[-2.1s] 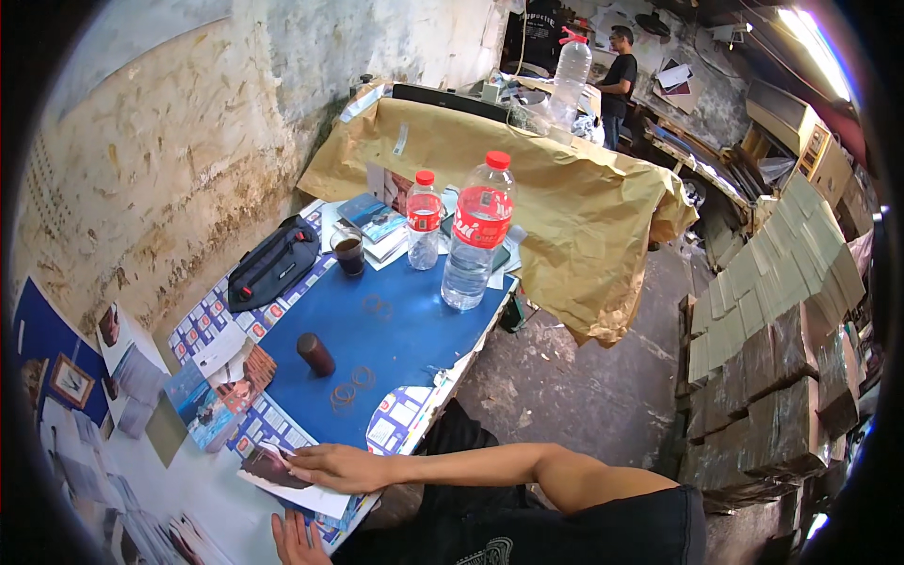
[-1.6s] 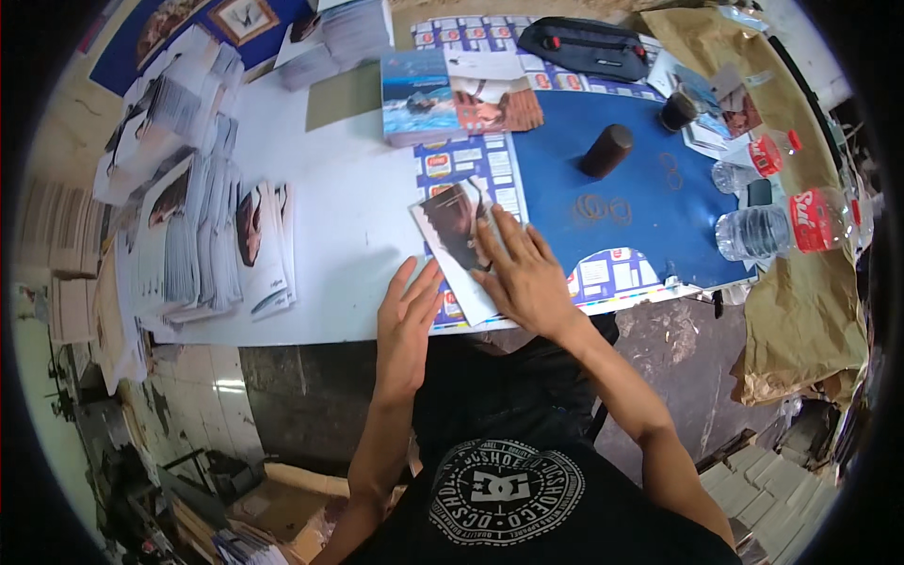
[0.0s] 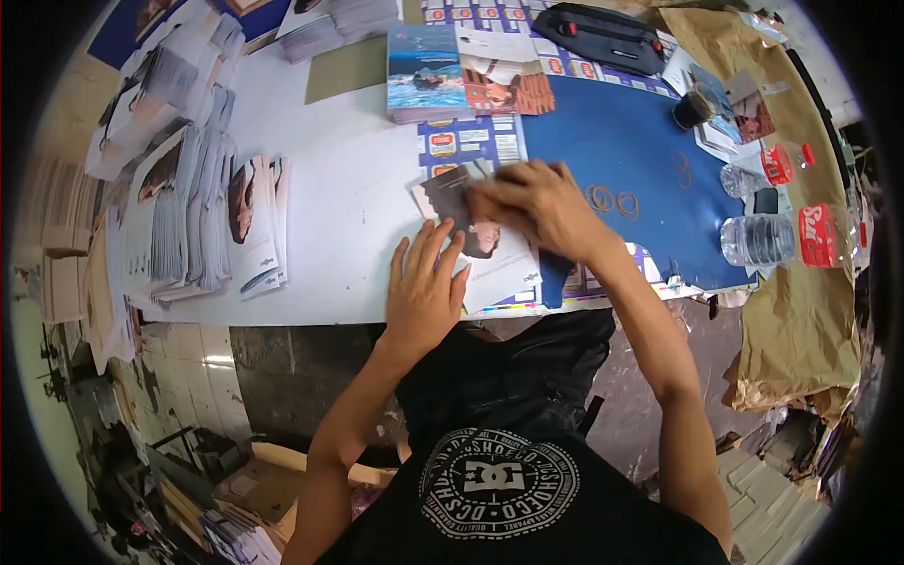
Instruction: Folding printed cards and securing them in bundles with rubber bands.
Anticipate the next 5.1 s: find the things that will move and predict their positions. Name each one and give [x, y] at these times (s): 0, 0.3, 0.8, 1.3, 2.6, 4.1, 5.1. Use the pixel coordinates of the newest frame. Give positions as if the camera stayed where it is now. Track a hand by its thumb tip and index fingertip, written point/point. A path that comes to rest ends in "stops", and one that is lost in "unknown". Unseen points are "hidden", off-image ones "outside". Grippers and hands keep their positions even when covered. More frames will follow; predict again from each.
brown wooden pressing block: [492, 202] [482, 178] [568, 260] [485, 129] [641, 155] [641, 155] [598, 152]
printed folding card: [476, 237] [476, 235] [478, 235] [478, 241] [251, 222] stops
printed folding card: [466, 71] [466, 71] [466, 71] [466, 71] [474, 70] [470, 245] [477, 243]
left hand: [468, 269]/[463, 233] [461, 265]/[459, 229] [500, 284]/[498, 243] [520, 325]/[523, 290] [360, 286]/[347, 258] [428, 274]/[412, 242] [460, 277]/[459, 241]
right hand: [502, 211]/[475, 179] [497, 182]/[466, 158] [576, 285]/[548, 248] [489, 141]/[482, 105] [430, 117]/[432, 65] unknown

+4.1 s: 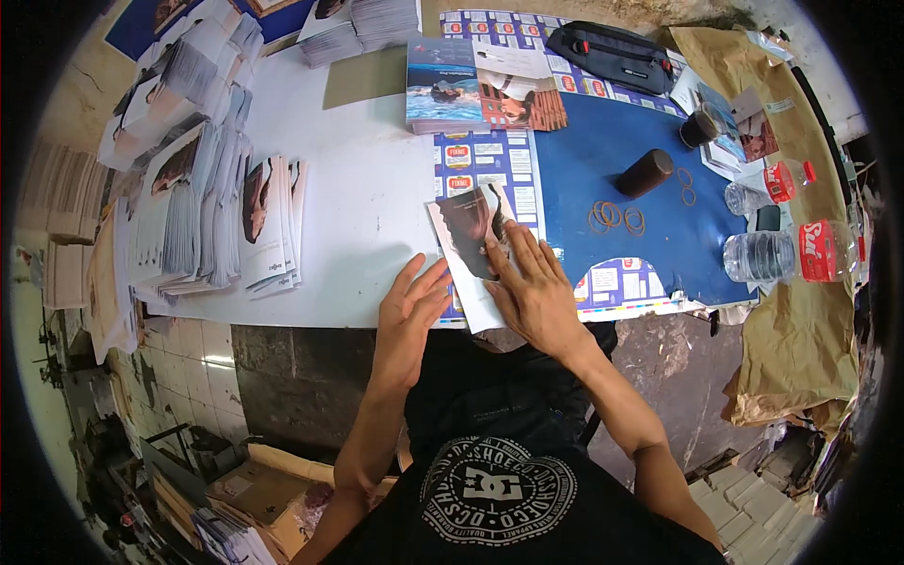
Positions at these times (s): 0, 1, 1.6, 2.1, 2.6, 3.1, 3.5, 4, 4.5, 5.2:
brown wooden pressing block: [646, 172] [606, 169] [621, 176] [516, 265] [502, 228] [551, 245] [513, 146] [584, 155] [605, 168] [605, 168]
printed folding card: [480, 257] [488, 255] [491, 255] [489, 255] [485, 257] [489, 249] [472, 265] [266, 222] [261, 215] [261, 215]
printed folding card: [480, 83] [480, 83] [480, 83] [480, 83] [480, 83] [480, 83] [480, 83] [480, 83] [427, 181] [477, 246]
left hand: [438, 284]/[423, 252] [469, 288]/[469, 252] [474, 288]/[473, 251] [470, 288]/[470, 253] [465, 287]/[465, 253] [542, 346]/[542, 291] [495, 328]/[497, 315] [276, 282]/[261, 262] [348, 241]/[348, 220] [399, 278]/[379, 252]

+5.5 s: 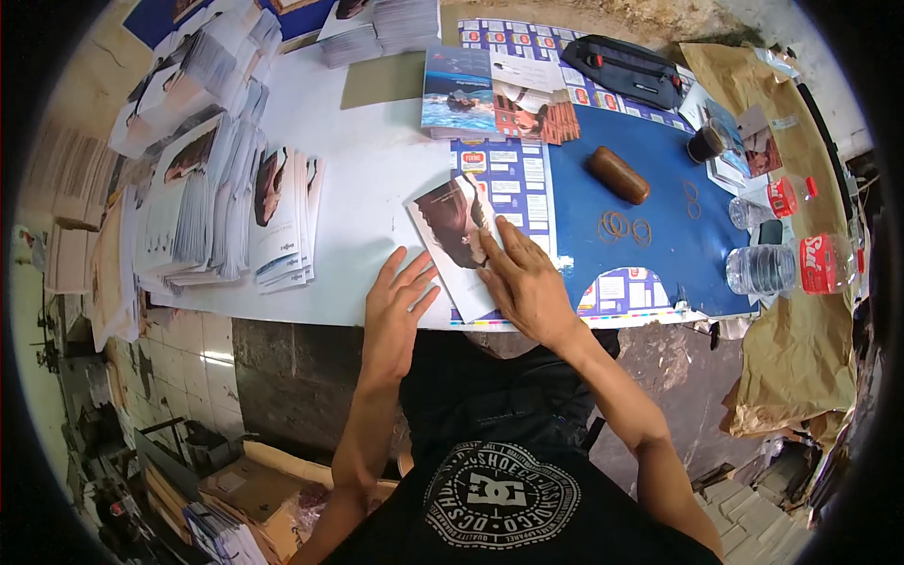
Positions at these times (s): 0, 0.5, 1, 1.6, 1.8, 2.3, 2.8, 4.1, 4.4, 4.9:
brown wooden pressing block: [619, 174] [619, 174] [619, 174] [619, 174] [611, 175] [475, 174] [536, 311] hidden hidden hidden
printed folding card: [465, 247] [465, 247] [463, 248] [468, 247] [469, 247] [469, 253] [464, 247] [279, 211] [296, 219] [280, 220]
printed folding card: [496, 95] [496, 95] [496, 95] [496, 95] [496, 95] [496, 95] [496, 95] [496, 95] [496, 95] [493, 131]
left hand: [419, 275]/[405, 246] [423, 274]/[407, 247] [425, 275]/[411, 247] [460, 289]/[454, 254] [464, 288]/[458, 254] [462, 290]/[457, 256] [469, 288]/[463, 254] [250, 287]/[239, 295] [334, 243]/[323, 220] [447, 179]/[451, 154]
right hand: [487, 269]/[485, 226] [490, 274]/[483, 229] [490, 276]/[485, 235] [524, 237]/[538, 192] [596, 173]/[616, 146] [473, 193]/[457, 164] [533, 330]/[523, 292] [623, 191]/[637, 168] [620, 192]/[639, 169] [604, 265]/[595, 239]

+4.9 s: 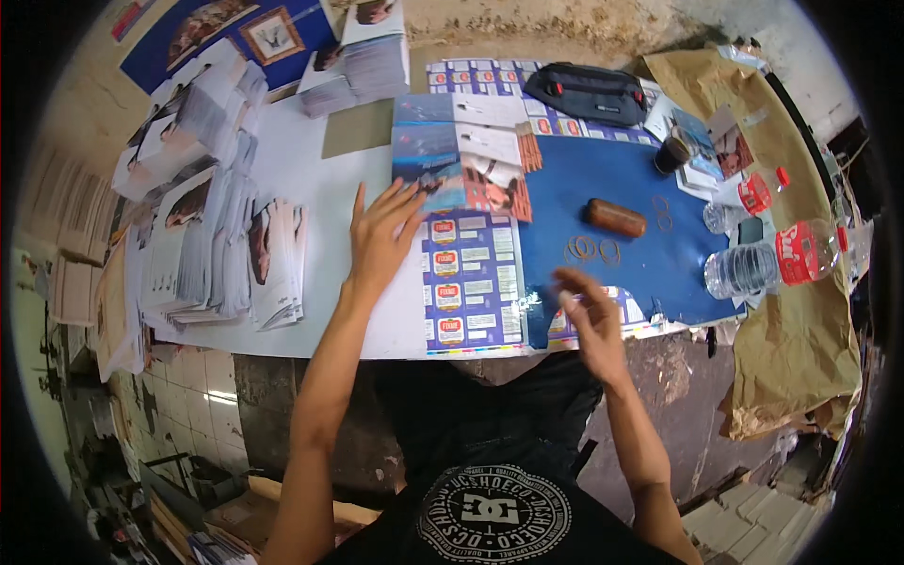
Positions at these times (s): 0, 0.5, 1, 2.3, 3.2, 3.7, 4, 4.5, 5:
brown wooden pressing block: hidden hidden hidden [544, 270] [523, 337] [485, 236] [493, 202] [625, 210] [635, 208]
printed folding card: [460, 169] [479, 287] [469, 277] [478, 276] [474, 278] [477, 282] [463, 298] [241, 249] [261, 251]
printed folding card: [459, 112] [459, 112] [459, 112] [459, 112] [459, 112] [459, 112] [459, 112] [459, 112] [459, 132]
left hand: [420, 219]/[422, 195] [429, 328]/[407, 291] [444, 319]/[428, 289] [467, 318]/[462, 287] [466, 317]/[462, 287] [527, 376]/[525, 324] [499, 369]/[506, 342] [251, 325]/[236, 304] [338, 374]/[306, 346]
right hand: [571, 288]/[562, 264] [551, 278]/[516, 263] [482, 308]/[478, 269] [534, 270]/[546, 245] [507, 340]/[515, 316] [472, 236]/[490, 218] [483, 208]/[497, 184] [609, 206]/[625, 187] [480, 176]/[493, 123]

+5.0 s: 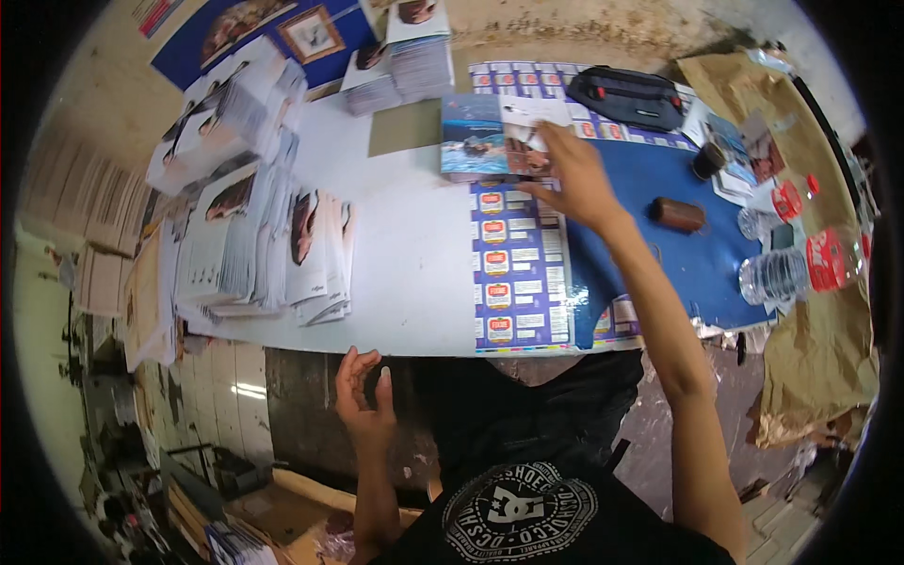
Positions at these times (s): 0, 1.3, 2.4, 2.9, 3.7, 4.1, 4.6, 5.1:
brown wooden pressing block: [677, 215] [677, 215] [677, 215] [677, 215] [554, 283] [485, 210] [562, 345] [485, 223]
printed folding card: [506, 137] [512, 299] hidden [497, 285] [498, 288] [499, 289] [492, 284] [494, 293]
left hand: [383, 372]/[352, 344] [445, 322]/[419, 293] [466, 315]/[447, 284] [491, 319]/[484, 288] unknown
right hand: [526, 180]/[537, 129] [587, 259]/[561, 268] unknown

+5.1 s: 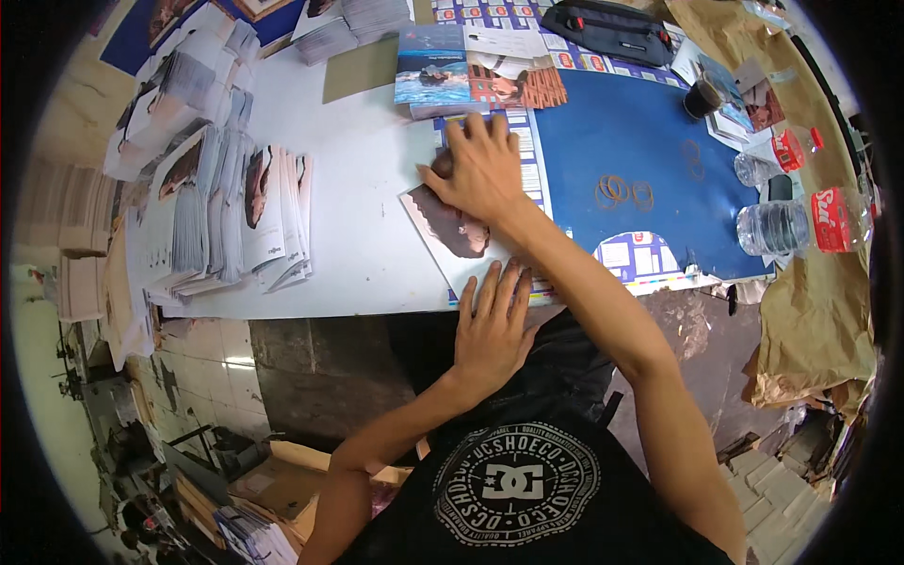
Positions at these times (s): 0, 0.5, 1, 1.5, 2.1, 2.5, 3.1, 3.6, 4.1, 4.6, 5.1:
brown wooden pressing block: [448, 162] [586, 154] [674, 159] [675, 153] [675, 153] [675, 153] [675, 153] [675, 153] [675, 153] [524, 215] [481, 147]
printed folding card: [465, 239] [449, 253] [271, 219] [258, 220] stops
printed folding card: [473, 66] [473, 66] [473, 66] [456, 76] [491, 229] [480, 216] [478, 220] [478, 218] [487, 218] stops
left hand: [530, 327]/[525, 272] [469, 314]/[478, 291] [303, 271]/[284, 245] [428, 117]/[417, 85] [440, 286]/[409, 245] [457, 261]/[434, 231] [454, 260]/[433, 233] [461, 257]/[442, 211] [478, 262]/[473, 229] [472, 258]/[471, 224] [470, 257]/[471, 224]
right hand: [424, 172]/[449, 135] [564, 156]/[591, 134] [702, 133]/[678, 133] [694, 199]/[694, 177] [589, 212]/[535, 211] [498, 254]/[489, 216] [501, 259]/[490, 223] [501, 260]/[490, 225] [645, 149]/[699, 124] [548, 226]/[527, 189] [472, 158]/[463, 125]

